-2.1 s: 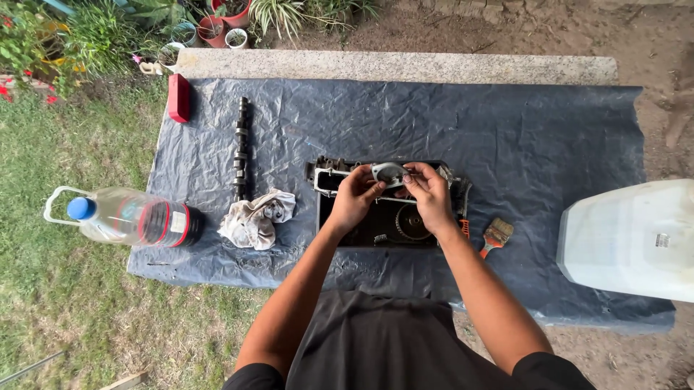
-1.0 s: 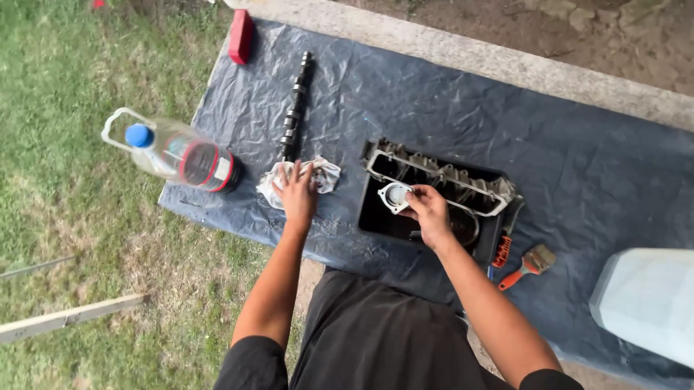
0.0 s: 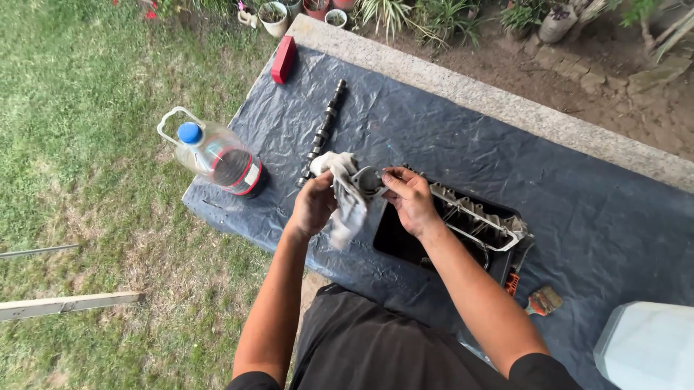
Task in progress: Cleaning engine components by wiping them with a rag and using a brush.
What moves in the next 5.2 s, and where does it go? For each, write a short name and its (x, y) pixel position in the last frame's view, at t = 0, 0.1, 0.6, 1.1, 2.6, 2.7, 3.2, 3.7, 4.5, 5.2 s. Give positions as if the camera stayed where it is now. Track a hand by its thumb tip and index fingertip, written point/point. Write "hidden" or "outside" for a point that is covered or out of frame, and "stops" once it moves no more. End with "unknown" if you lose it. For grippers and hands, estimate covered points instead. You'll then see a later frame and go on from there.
silver metal flanged engine cover: (370, 181) (380, 178) (385, 196) (403, 197) (420, 180) (422, 180) (435, 181) (451, 184) (435, 193) (425, 199)
stained white rag: (344, 195) (359, 201) (386, 215) (424, 216) (479, 149) (484, 155) (452, 185) (464, 187) (479, 242) (420, 196)
left hand: (329, 179)/(349, 163) (348, 198)/(354, 170) (385, 202)/(378, 176) (392, 198)/(399, 179) (370, 164)/(393, 121) (410, 170)/(424, 145) (427, 164)/(437, 181) (452, 186)/(444, 170) (467, 191)/(459, 160) (403, 184)/(436, 193)
right hand: (385, 174)/(385, 170) (394, 171)/(394, 169) (412, 187)/(413, 168) (414, 196)/(421, 193) (425, 212)/(414, 171) (444, 181)/(428, 144) (443, 186)/(448, 159) (467, 176)/(462, 174) (467, 171)/(462, 203) (442, 198)/(453, 160)

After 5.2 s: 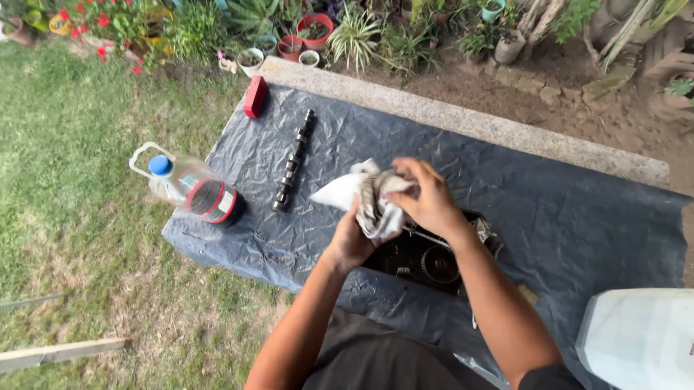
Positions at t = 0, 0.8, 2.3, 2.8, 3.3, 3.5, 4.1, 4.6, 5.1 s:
silver metal flanged engine cover: (376, 204) (367, 203) (408, 199) (431, 202) (434, 200) (438, 205) (427, 190) (398, 176) (393, 158)
stained white rag: (365, 198) (338, 202) (342, 198) (392, 193) (411, 209) (408, 209) (387, 239) (357, 210) (353, 193)
left hand: (356, 192)/(390, 198) (335, 172)/(367, 171) (407, 223)/(411, 203) (433, 220)/(423, 198) (427, 222)/(423, 212) (432, 223)/(431, 213) (392, 203)/(396, 191) (373, 188)/(376, 166) (373, 161)/(382, 137)
right hand: (390, 200)/(394, 165) (384, 197)/(387, 186) (432, 196)/(411, 173) (461, 201)/(435, 174) (473, 201)/(445, 171) (472, 197)/(437, 170) (458, 190)/(446, 162) (402, 204)/(430, 186) (386, 190)/(418, 180)

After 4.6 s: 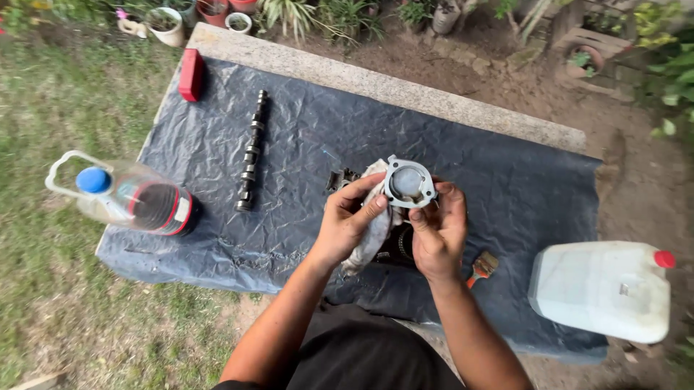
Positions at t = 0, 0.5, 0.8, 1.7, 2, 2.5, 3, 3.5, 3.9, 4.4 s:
silver metal flanged engine cover: (409, 182) (406, 165) (415, 168) (418, 158) (412, 158) (422, 172) (430, 166) (433, 168) (435, 170) (430, 163)
stained white rag: (371, 222) (369, 207) (375, 204) (384, 199) (385, 196) (407, 211) (400, 204) (399, 204) (398, 207) (393, 204)
left hand: (388, 198)/(385, 173) (390, 171)/(394, 143) (400, 172)/(407, 145) (401, 169)/(405, 136) (396, 168)/(401, 135) (408, 181)/(414, 148) (417, 180)/(424, 147) (417, 180)/(424, 150) (420, 181)/(427, 152) (415, 171)/(418, 142)
right hand: (414, 210)/(440, 189) (399, 198)/(431, 185) (438, 181)/(443, 152) (447, 185)/(446, 176) (460, 186)/(461, 176) (456, 203)/(473, 188) (431, 186)/(448, 163) (428, 181)/(444, 162) (431, 181)/(444, 167) (422, 175)/(434, 163)

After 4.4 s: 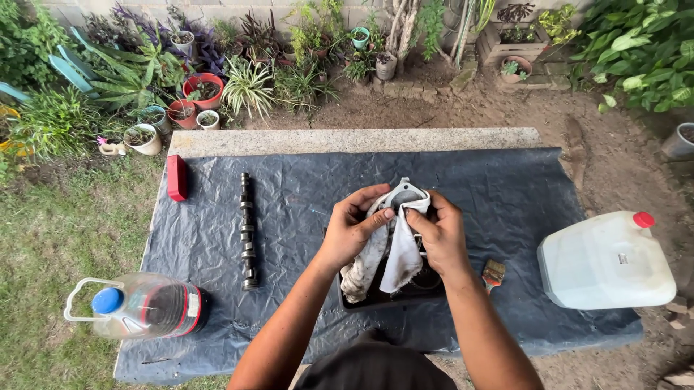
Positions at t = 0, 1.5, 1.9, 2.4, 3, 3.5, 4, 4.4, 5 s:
stained white rag: (386, 244) (376, 246) (385, 246) (388, 237) (393, 236) (406, 245) (400, 245) (399, 241) (395, 239)
left hand: (395, 211)/(390, 185) (389, 211)/(385, 190) (392, 210)/(389, 193) (396, 209)/(393, 192) (392, 209)/(387, 195) (389, 212)/(382, 196) (386, 213)/(379, 196) (385, 209)/(376, 191) (380, 206)/(373, 190)
right hand: (403, 211)/(410, 198) (391, 201)/(399, 197) (405, 191)/(401, 205) (412, 194)/(405, 202) (410, 196)/(405, 209) (432, 209)/(430, 225) (420, 210)/(418, 219) (418, 214)/(415, 217) (416, 224)/(410, 201)

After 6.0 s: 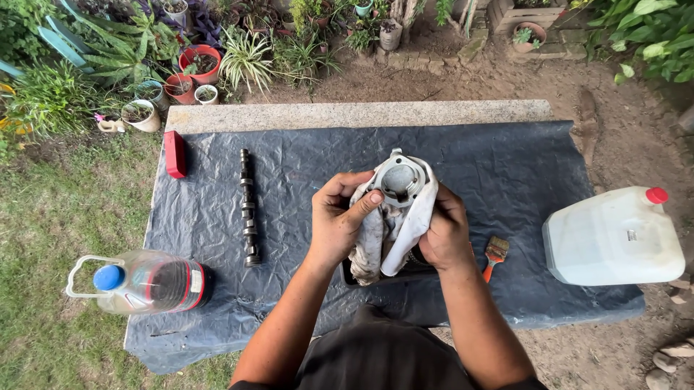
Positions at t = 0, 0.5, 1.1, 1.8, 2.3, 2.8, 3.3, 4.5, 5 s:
silver metal flanged engine cover: (398, 180) (392, 179) (393, 177) (391, 181) (383, 186) (385, 190) (386, 194) (402, 196) (410, 191)
stained white rag: (396, 224) (393, 227) (391, 226) (391, 227) (397, 209) (401, 220) (399, 227) (406, 230) (418, 218)
left hand: (384, 193)/(374, 171) (373, 190)/(366, 171) (375, 185)/(372, 165) (372, 186)/(371, 168) (379, 189)/(373, 183) (381, 196)/(386, 190) (382, 204)/(382, 199) (393, 213)/(393, 201) (412, 254)/(391, 170)
right hand: (418, 195)/(409, 182) (415, 190)/(408, 186) (416, 191)/(409, 186) (412, 196)/(409, 190) (409, 196)/(406, 186) (404, 198)/(413, 186) (408, 204)/(418, 195) (432, 193)/(421, 189) (443, 179)/(429, 194)

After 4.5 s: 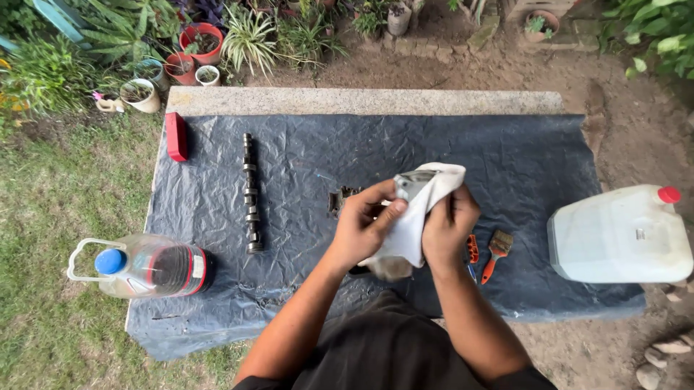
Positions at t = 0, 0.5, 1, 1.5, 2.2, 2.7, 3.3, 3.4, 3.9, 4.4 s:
silver metal flanged engine cover: (413, 185) (425, 181) (417, 193) (403, 201) (405, 204) (406, 189) (420, 191) (416, 194) (426, 206) (438, 208)
stained white rag: (415, 220) (433, 209) (405, 232) (412, 235) (419, 246) (412, 244) (435, 221) (438, 219) (452, 236) (455, 211)
left hand: (404, 202)/(404, 190) (427, 247)/(406, 157) (388, 241)/(400, 191) (389, 227)/(383, 180) (377, 207)/(390, 181) (378, 190)/(388, 165) (414, 201)/(406, 156) (421, 203)/(407, 160) (429, 223)/(411, 183) (447, 235)/(429, 199)
right hand: (444, 183)/(433, 179) (462, 169)/(445, 185) (423, 217)/(454, 169) (419, 221)/(442, 199) (439, 213)/(447, 199) (436, 198)/(439, 185) (437, 209)/(447, 194) (441, 213)/(449, 200) (466, 213)/(487, 193) (461, 202)/(480, 178)

